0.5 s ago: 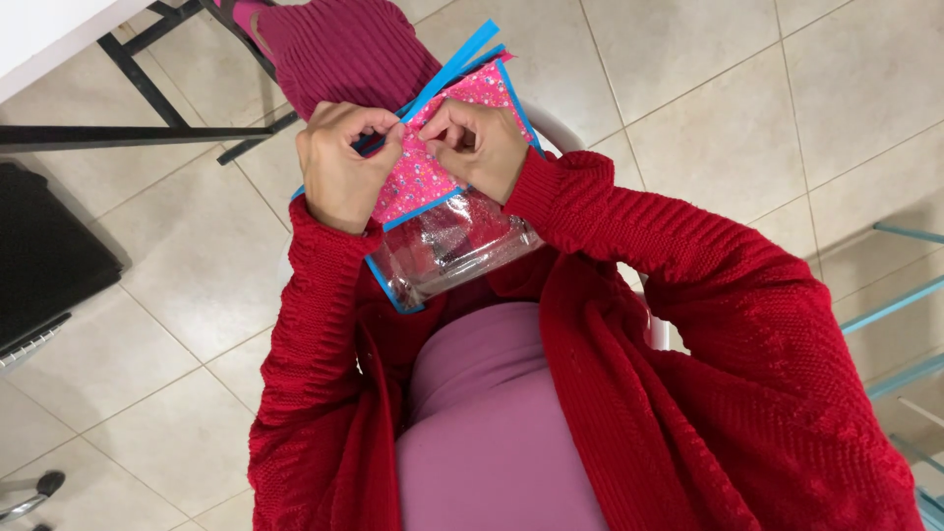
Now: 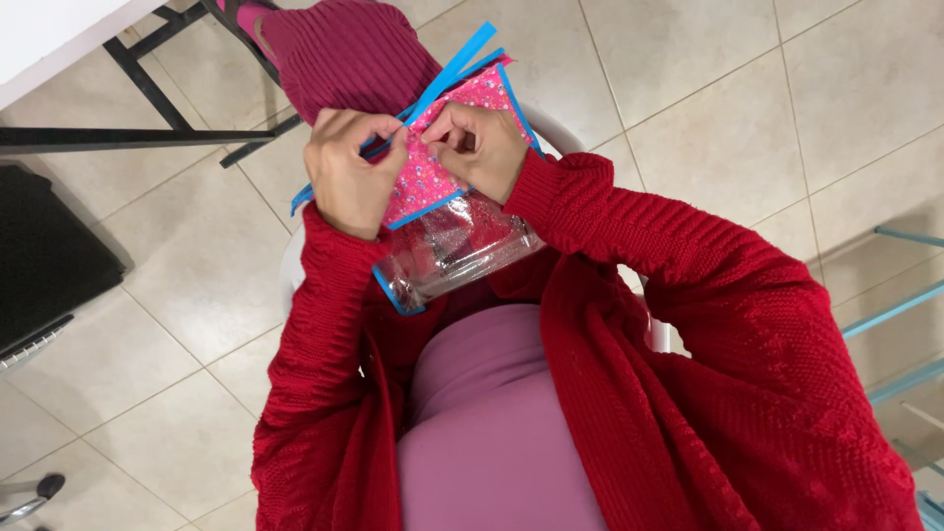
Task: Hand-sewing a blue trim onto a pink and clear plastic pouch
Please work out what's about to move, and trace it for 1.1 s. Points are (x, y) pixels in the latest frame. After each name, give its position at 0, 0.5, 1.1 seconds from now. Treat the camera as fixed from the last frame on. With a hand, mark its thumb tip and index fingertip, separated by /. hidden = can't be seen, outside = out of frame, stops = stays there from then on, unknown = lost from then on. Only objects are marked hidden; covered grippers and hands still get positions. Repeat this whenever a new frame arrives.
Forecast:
blue trim strip: (450, 71) (449, 65) (428, 120)
right hand: (437, 146)/(427, 136) (411, 139)/(424, 143) (412, 100)/(411, 104)

